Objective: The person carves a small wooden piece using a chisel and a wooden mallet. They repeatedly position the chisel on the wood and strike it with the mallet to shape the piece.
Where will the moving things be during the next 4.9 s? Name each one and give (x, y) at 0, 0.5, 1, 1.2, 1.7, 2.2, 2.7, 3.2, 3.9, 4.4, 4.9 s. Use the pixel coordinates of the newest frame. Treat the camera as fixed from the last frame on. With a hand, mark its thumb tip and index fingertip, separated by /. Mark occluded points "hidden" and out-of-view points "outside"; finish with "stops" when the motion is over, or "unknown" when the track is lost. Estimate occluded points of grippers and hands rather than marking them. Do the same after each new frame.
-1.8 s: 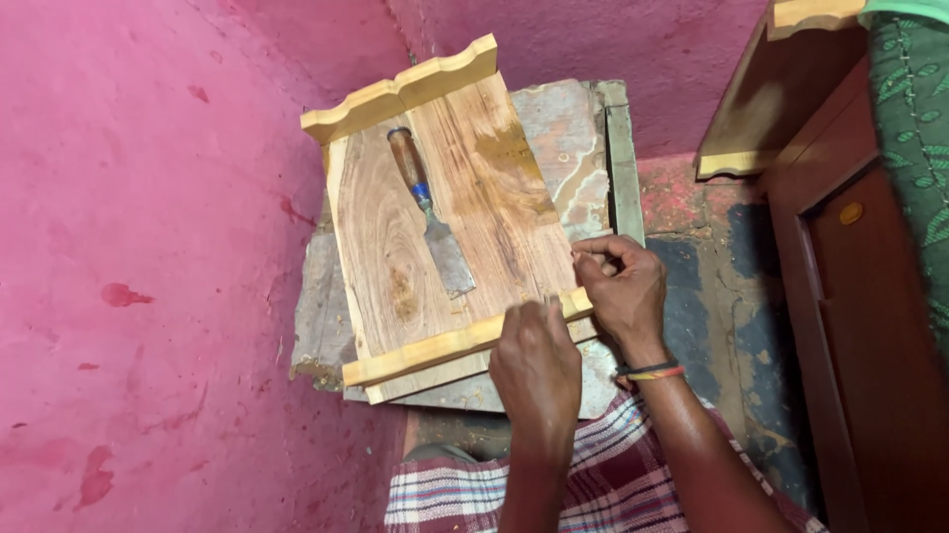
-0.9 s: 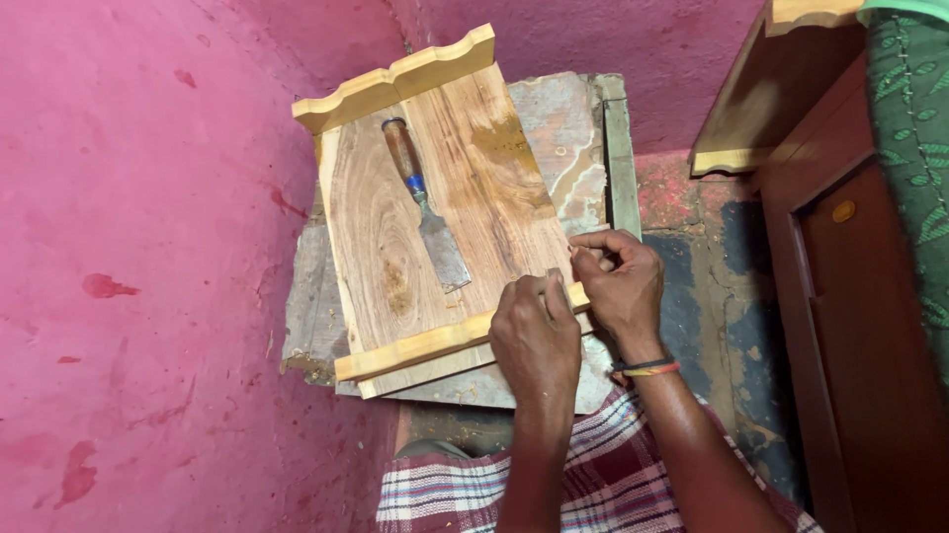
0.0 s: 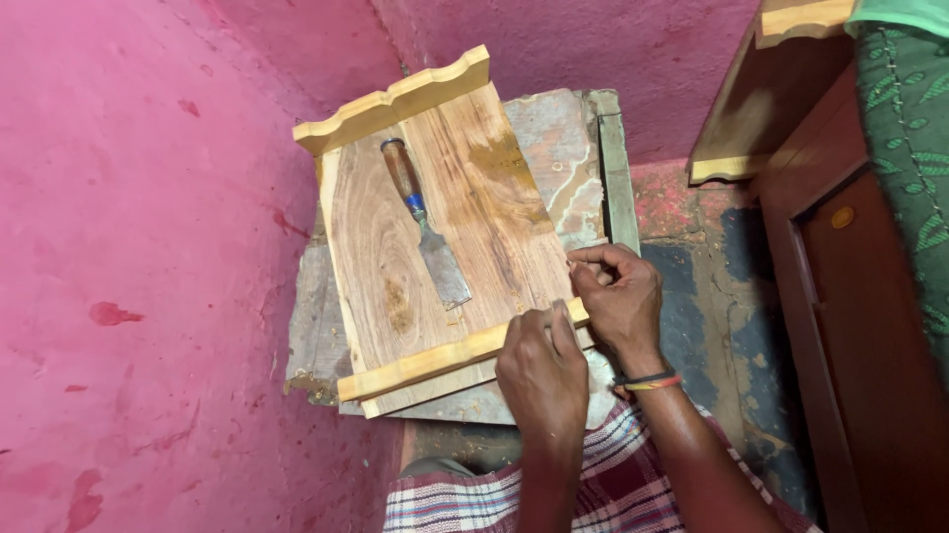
small folded brown sandpaper strip: (549, 327) (538, 304) (544, 316) (538, 298) (548, 316) (552, 319) (543, 300) (550, 321) hidden hidden hidden

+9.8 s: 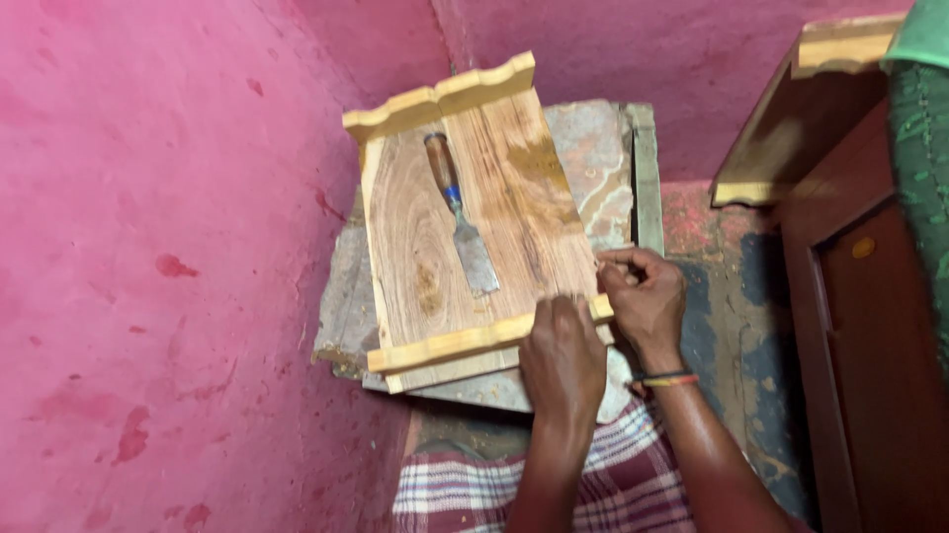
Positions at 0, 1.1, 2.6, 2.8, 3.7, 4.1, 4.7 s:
small folded brown sandpaper strip: hidden hidden hidden (483, 291) (450, 298) (449, 291) (438, 274)
left hand: (582, 305)/(572, 312) (582, 295)/(573, 308) (550, 269)/(544, 274) (461, 266)/(462, 272) (427, 272)/(423, 281) (427, 270)/(424, 280) (436, 272)/(418, 260)

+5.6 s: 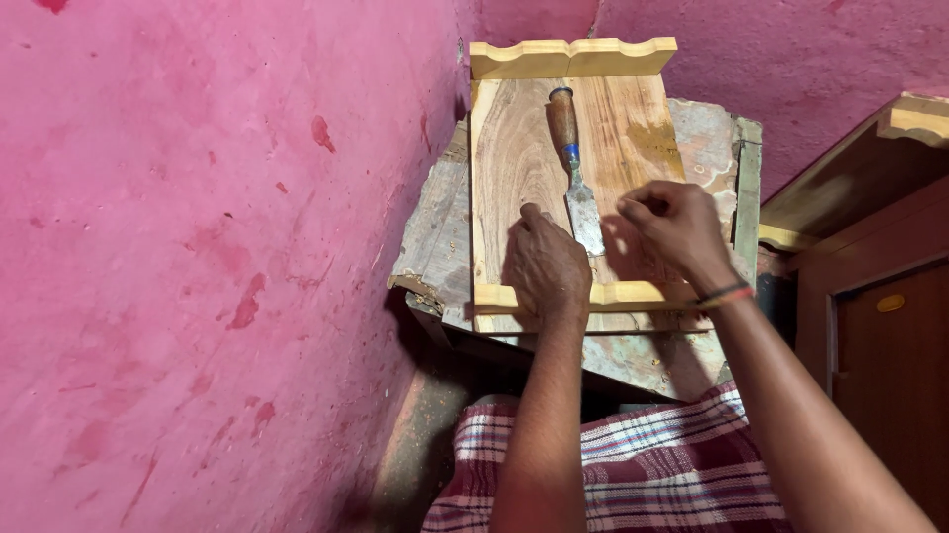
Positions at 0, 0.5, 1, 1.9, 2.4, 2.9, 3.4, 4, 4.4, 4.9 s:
chisel with wooden handle and blue band: (575, 172) (571, 170) (583, 171) (803, 218) (769, 208) (769, 209) (773, 206) (781, 188) (719, 183) (719, 184)
small folded brown sandpaper strip: hidden hidden hidden (556, 224) (563, 242) (575, 242) stops
left hand: (550, 220)/(532, 210) (553, 222)/(531, 212) (553, 220)/(535, 213) (560, 221)/(540, 213) (564, 227)/(545, 217) (592, 241)/(568, 212) (692, 329)/(689, 295) (676, 260)/(663, 268) (687, 260)/(668, 267) (679, 260)/(663, 266)
right hand: (625, 208)/(628, 207) (550, 198)/(587, 178) (574, 184)/(592, 192) (831, 209)/(778, 199) (793, 200)/(745, 192) (790, 197)/(746, 195) (790, 199)/(751, 196) (765, 177)/(760, 182) (727, 170)/(707, 186) (717, 178)/(701, 186)

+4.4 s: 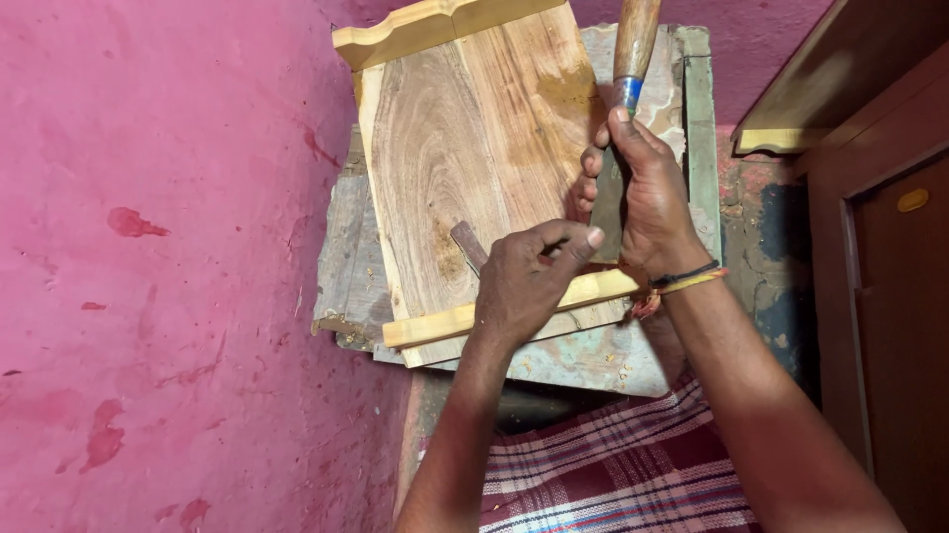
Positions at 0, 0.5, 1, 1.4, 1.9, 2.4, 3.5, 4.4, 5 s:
chisel with wooden handle and blue band: (620, 130) (623, 129) (611, 142) (608, 138) (612, 140) (617, 142) (617, 151) (634, 144) (626, 146)
left hand: (600, 238)/(593, 242) (594, 238)/(587, 242) (591, 247)/(578, 250) (590, 240)/(577, 249) (589, 240)/(576, 245) (590, 242)/(575, 251) (600, 258)/(581, 262) (589, 241)/(582, 241) (589, 245)/(579, 251)
right hand: (624, 111)/(607, 137) (618, 123)/(603, 137) (608, 131)/(592, 156) (609, 124)/(586, 149) (610, 130)/(587, 148) (607, 133)/(592, 157) (605, 139)/(596, 171) (627, 130)/(608, 158) (612, 132)/(599, 158)

